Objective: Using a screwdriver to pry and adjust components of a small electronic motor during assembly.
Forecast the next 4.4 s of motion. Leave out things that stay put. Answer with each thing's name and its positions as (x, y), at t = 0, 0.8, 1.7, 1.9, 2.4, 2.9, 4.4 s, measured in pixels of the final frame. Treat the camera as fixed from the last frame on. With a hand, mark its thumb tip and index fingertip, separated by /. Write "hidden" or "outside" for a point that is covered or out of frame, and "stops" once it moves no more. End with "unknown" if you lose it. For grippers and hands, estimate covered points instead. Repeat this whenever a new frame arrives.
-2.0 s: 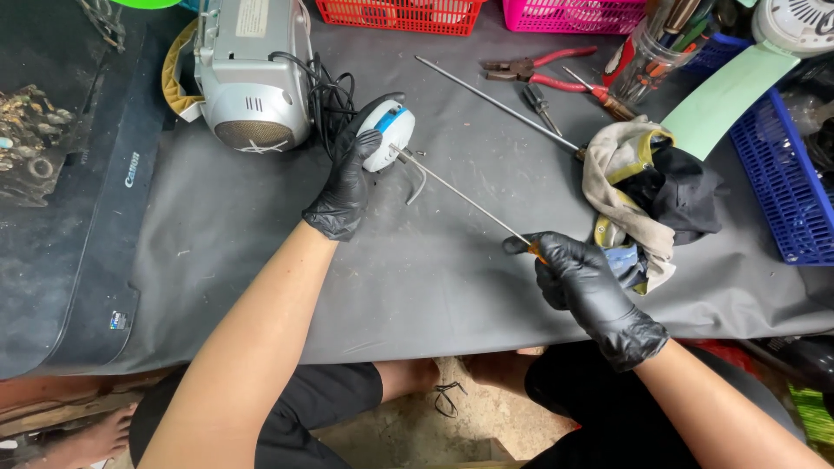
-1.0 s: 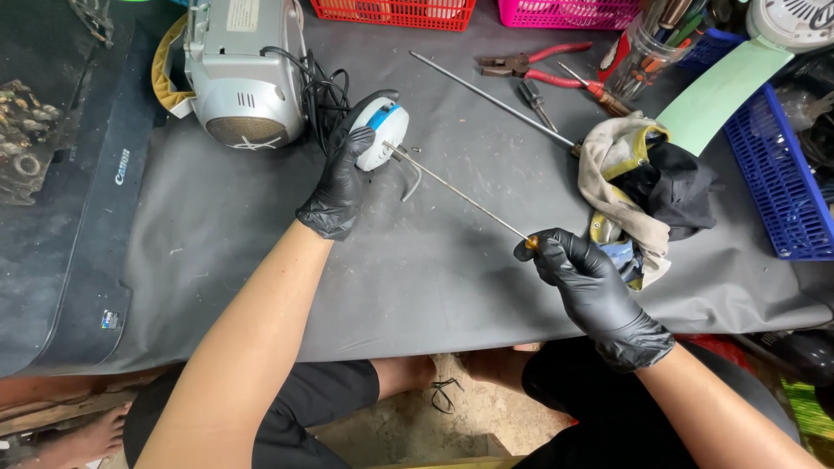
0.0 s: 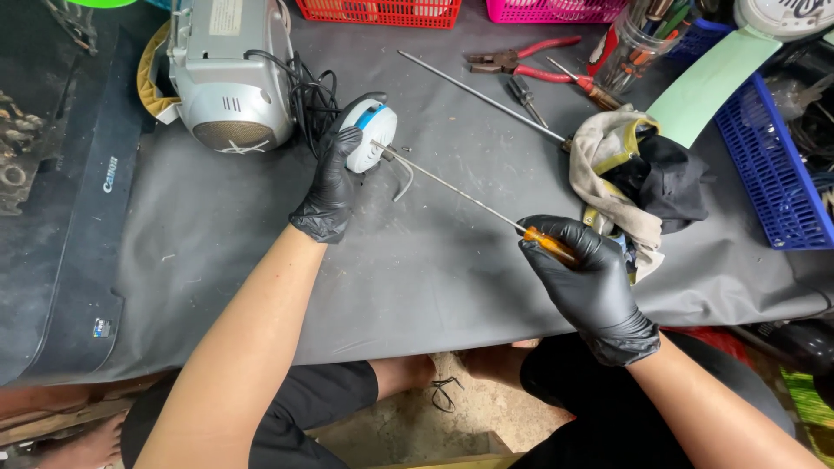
white and blue round motor: (369, 135) (370, 137) (360, 137) (362, 143) (366, 143) (374, 147) (373, 153)
long orange-handled screwdriver: (480, 205) (485, 214) (472, 221) (472, 209) (477, 206) (487, 200) (490, 211)
left hand: (355, 115)/(355, 98) (364, 109)/(355, 99) (364, 156)/(362, 104) (374, 165)/(364, 109) (383, 163)/(365, 112) (397, 161)/(378, 108) (368, 141)/(384, 118)
right hand: (521, 243)/(526, 228) (543, 236)/(530, 242) (516, 256)/(504, 244) (516, 245)/(516, 233) (523, 240)/(517, 226) (529, 224)/(540, 223) (550, 235)/(552, 257)

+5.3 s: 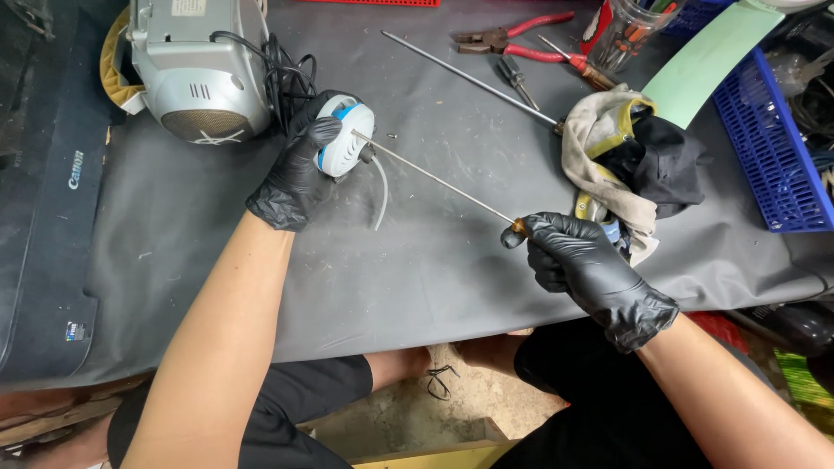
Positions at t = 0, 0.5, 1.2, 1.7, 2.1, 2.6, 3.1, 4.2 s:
white and blue round motor: (344, 135) (349, 139) (351, 144) (350, 143) (356, 148) (337, 129) (343, 134) (372, 150)
long orange-handled screwdriver: (467, 197) (477, 194) (476, 201) (474, 204) (476, 205) (465, 189) (472, 184) (497, 191)
left hand: (341, 121)/(364, 108) (357, 136)/(364, 103) (347, 129)/(358, 106) (346, 129)/(358, 112) (367, 134)/(386, 127) (347, 115)/(373, 107) (342, 133)/(357, 97) (396, 170)/(372, 116)
right hand: (523, 223)/(529, 239) (522, 231)/(526, 224) (522, 236)/(519, 220) (533, 219)/(505, 221) (525, 239)/(512, 215) (531, 193)/(523, 239) (526, 218)/(527, 203) (550, 208)/(547, 185)

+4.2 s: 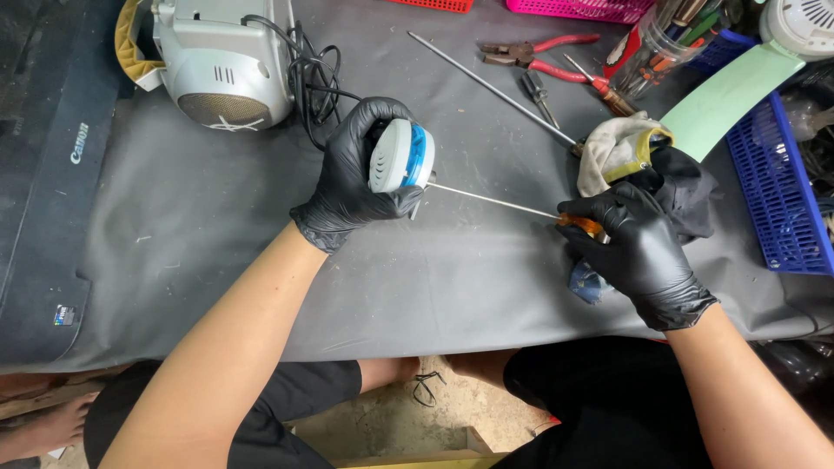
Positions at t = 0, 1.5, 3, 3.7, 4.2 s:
white and blue round motor: (403, 156) (437, 165) (464, 172) (418, 149) (384, 132)
long orange-handled screwdriver: (516, 207) (557, 120) (532, 98) (537, 97) (567, 150)
left hand: (426, 179)/(406, 122) (453, 200)/(444, 122) (468, 195)/(461, 132) (406, 128)/(425, 103) (355, 95)/(383, 94)
right hand: (567, 229)/(567, 207) (534, 189)/(529, 203) (459, 211)/(491, 178) (549, 173)/(538, 180) (625, 170)/(650, 159)

